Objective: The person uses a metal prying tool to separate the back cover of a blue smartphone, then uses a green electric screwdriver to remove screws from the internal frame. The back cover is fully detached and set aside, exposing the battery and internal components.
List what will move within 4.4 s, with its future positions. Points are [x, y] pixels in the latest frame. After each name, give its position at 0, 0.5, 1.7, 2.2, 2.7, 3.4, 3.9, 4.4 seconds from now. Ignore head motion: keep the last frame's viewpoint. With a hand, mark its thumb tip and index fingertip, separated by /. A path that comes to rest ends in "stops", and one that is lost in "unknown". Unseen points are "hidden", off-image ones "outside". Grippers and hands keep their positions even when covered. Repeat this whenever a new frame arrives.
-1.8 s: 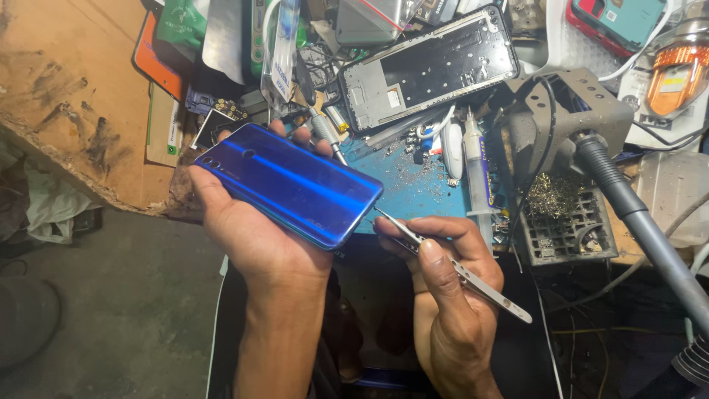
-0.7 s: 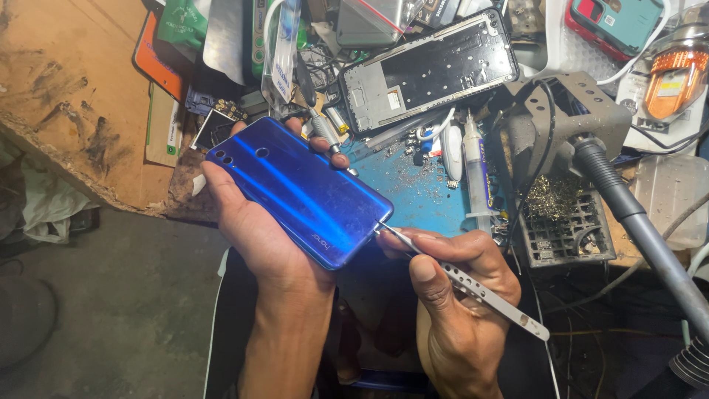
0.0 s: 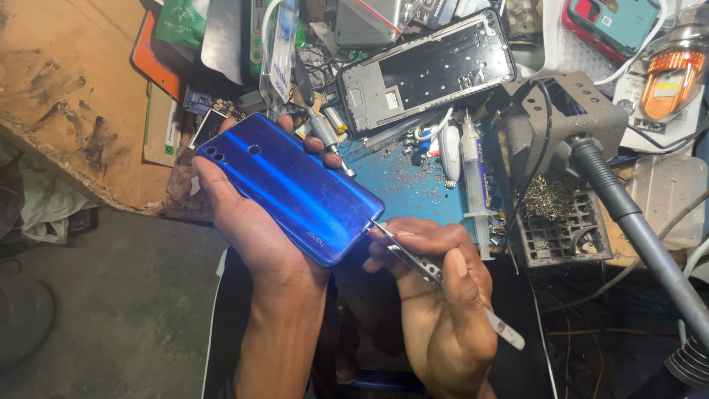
blue smartphone: [290, 188] [293, 189] [301, 184] [305, 181] [301, 184] [292, 182] [293, 182] [299, 187]
metal tweezers: [442, 280] [435, 280] [427, 277] [409, 261] [431, 276] [452, 298] [450, 305] [450, 309]
left hand: [194, 168]/[241, 116] [192, 157]/[241, 105] [203, 158]/[247, 105] [208, 150]/[253, 98] [208, 155]/[247, 98] [192, 157]/[239, 102] [195, 156]/[238, 98] [201, 160]/[244, 109]
right hand: [461, 255]/[406, 240] [452, 252]/[414, 260] [453, 252]/[418, 271] [457, 244]/[425, 272] [454, 251]/[409, 254] [411, 269]/[404, 250] [399, 265]/[400, 250] [398, 269]/[396, 254]

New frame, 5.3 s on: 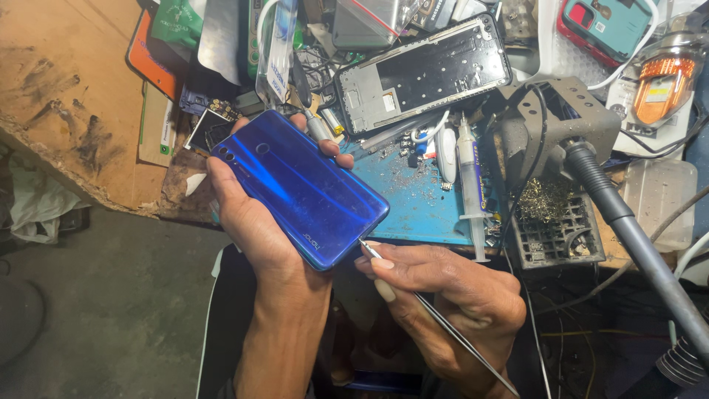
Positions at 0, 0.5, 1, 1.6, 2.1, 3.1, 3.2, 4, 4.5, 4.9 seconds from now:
blue smartphone: [299, 190] [311, 175] [292, 172] [283, 177] [300, 186] [305, 183] [305, 183] [299, 180] [289, 178] [285, 177]
metal tweezers: [440, 318] [452, 292] [433, 287] [466, 310] [472, 296] [459, 290] [455, 289] [446, 277] [433, 272] [391, 308]
left hand: [208, 167]/[253, 120] [269, 143]/[303, 107] [245, 135]/[278, 93] [241, 142]/[281, 104] [253, 154]/[292, 114] [257, 153]/[298, 118] [253, 150]/[296, 117] [223, 154]/[281, 117] [213, 159]/[265, 115] [207, 145]/[270, 111]
right hand: [386, 278]/[384, 264] [399, 255]/[396, 242] [401, 271]/[396, 257] [437, 297]/[443, 272] [427, 277]/[449, 268] [410, 264]/[404, 252] [404, 263]/[400, 257] [424, 255]/[400, 242] [412, 264]/[393, 238] [378, 294]/[363, 253]

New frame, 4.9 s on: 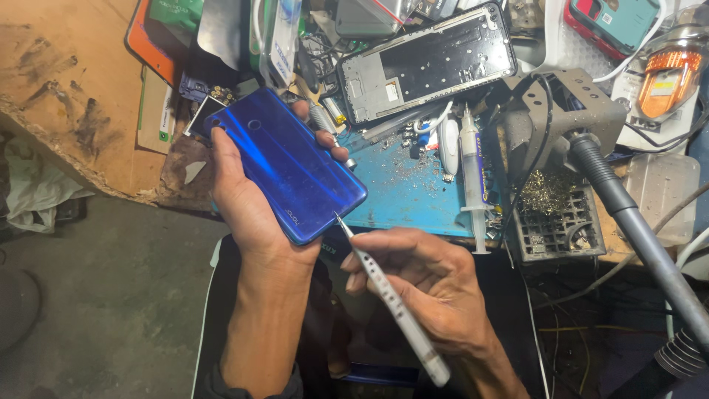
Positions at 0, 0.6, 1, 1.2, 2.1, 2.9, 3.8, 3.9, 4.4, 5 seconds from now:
blue smartphone: [286, 166] [283, 161] [290, 164] [292, 164] [297, 161] [284, 158] [291, 162] [277, 166] [292, 168] [307, 177]
metal tweezers: [390, 297] [366, 241] [372, 242] [375, 245] [377, 248] [365, 241] [382, 235] [375, 234] [393, 223] [409, 210]
left hand: [208, 132]/[271, 99] [212, 125]/[280, 97] [223, 123]/[291, 100] [228, 123]/[297, 102] [230, 117]/[312, 107] [221, 140]/[267, 97] [220, 145]/[251, 98] [219, 140]/[247, 91] [233, 155]/[254, 107] [236, 168]/[256, 127]
right hand: [378, 283]/[363, 242] [364, 260]/[359, 233] [365, 253]/[362, 231] [365, 253]/[359, 232] [363, 253]/[359, 238] [356, 251]/[357, 244] [367, 239]/[379, 249] [361, 241]/[377, 245] [375, 225]/[389, 239] [389, 205]/[406, 217]

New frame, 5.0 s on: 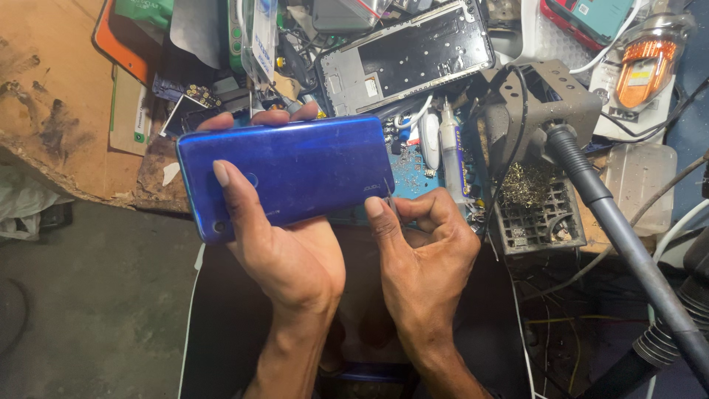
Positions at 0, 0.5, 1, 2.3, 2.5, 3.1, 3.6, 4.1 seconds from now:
blue smartphone: [286, 175] [293, 173] [305, 164] [316, 162] [319, 160] [329, 172] [331, 170] [325, 167]
metal tweezers: [393, 206] [396, 207] [403, 200] [399, 225] [400, 225] [399, 223] [397, 225] [356, 242]
left hand: [209, 168]/[231, 126] [212, 176]/[236, 131] [231, 171]/[255, 138] [250, 170]/[259, 146] [256, 175]/[261, 147] [272, 173]/[277, 148] [282, 169]/[291, 144] [254, 181]/[279, 142]
right hand: [373, 202]/[390, 213] [378, 197]/[393, 211] [386, 197]/[399, 206] [380, 213]/[387, 194] [384, 213]/[388, 196] [381, 208]/[385, 205] [381, 211]/[385, 207] [336, 229]/[346, 225]

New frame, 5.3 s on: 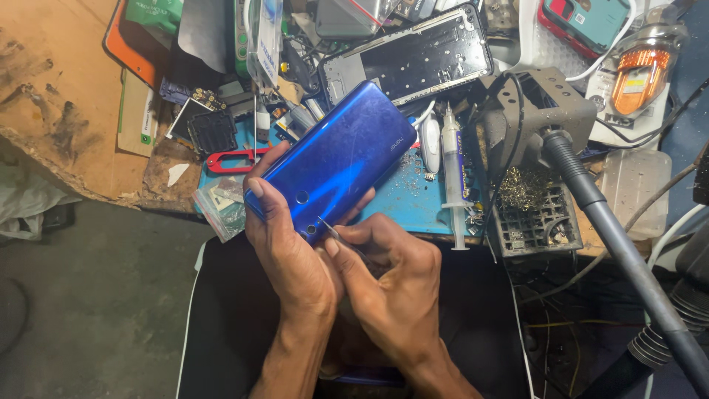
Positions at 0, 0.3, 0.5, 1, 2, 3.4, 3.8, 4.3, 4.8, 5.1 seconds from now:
blue smartphone: [330, 162] [326, 162] [327, 164] [331, 167] [344, 179] [300, 184] [300, 183] [297, 184] [288, 178] [281, 178]
metal tweezers: [350, 245] [356, 257] [358, 262] [359, 265] [387, 249] [400, 249] [397, 253] [398, 256] [401, 254] [403, 250]
left hand: [244, 178]/[282, 147] [240, 181]/[280, 145] [238, 181]/[278, 146] [239, 182]/[285, 154] [288, 179]/[306, 143] [298, 174]/[324, 141] [298, 174]/[323, 144] [294, 173]/[319, 142] [289, 168]/[299, 130] [287, 172]/[279, 128]
right hand: [336, 243]/[339, 239] [334, 249]/[340, 240] [335, 254]/[341, 246] [328, 258]/[338, 246] [364, 246]/[358, 225] [364, 247]/[364, 230] [337, 267]/[364, 245] [349, 254]/[373, 253] [352, 242]/[378, 245] [355, 232]/[382, 238]

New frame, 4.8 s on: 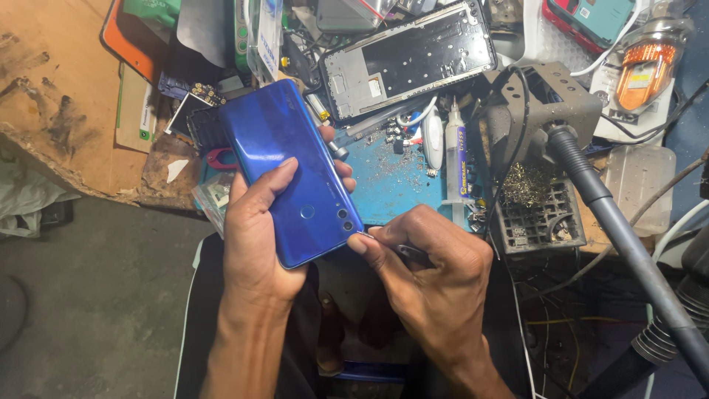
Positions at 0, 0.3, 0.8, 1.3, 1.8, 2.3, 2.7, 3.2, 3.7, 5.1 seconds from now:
blue smartphone: [290, 174] [283, 173] [274, 179] [277, 179] [274, 183] [268, 184] [269, 176] [281, 169] stops
metal tweezers: [404, 250] [407, 247] [403, 245] [408, 249] [408, 249] [399, 251] [391, 243] [394, 237] [389, 245] [388, 267]
left hand: [291, 164]/[301, 125] [290, 167]/[282, 123] [284, 172]/[267, 123] [291, 171]/[255, 125] [291, 179]/[237, 129] [286, 181]/[226, 134] [230, 168]/[286, 130] [237, 165]/[309, 136] [236, 167]/[305, 138] [216, 189]/[283, 127]
right hand: [355, 238]/[382, 242] [359, 228]/[385, 234] [370, 231]/[375, 223] [372, 230]/[380, 225] [371, 230]/[376, 224] [365, 233]/[372, 228] [322, 262]/[370, 218] [327, 249]/[374, 223] [326, 250]/[368, 230] [346, 248]/[358, 256]

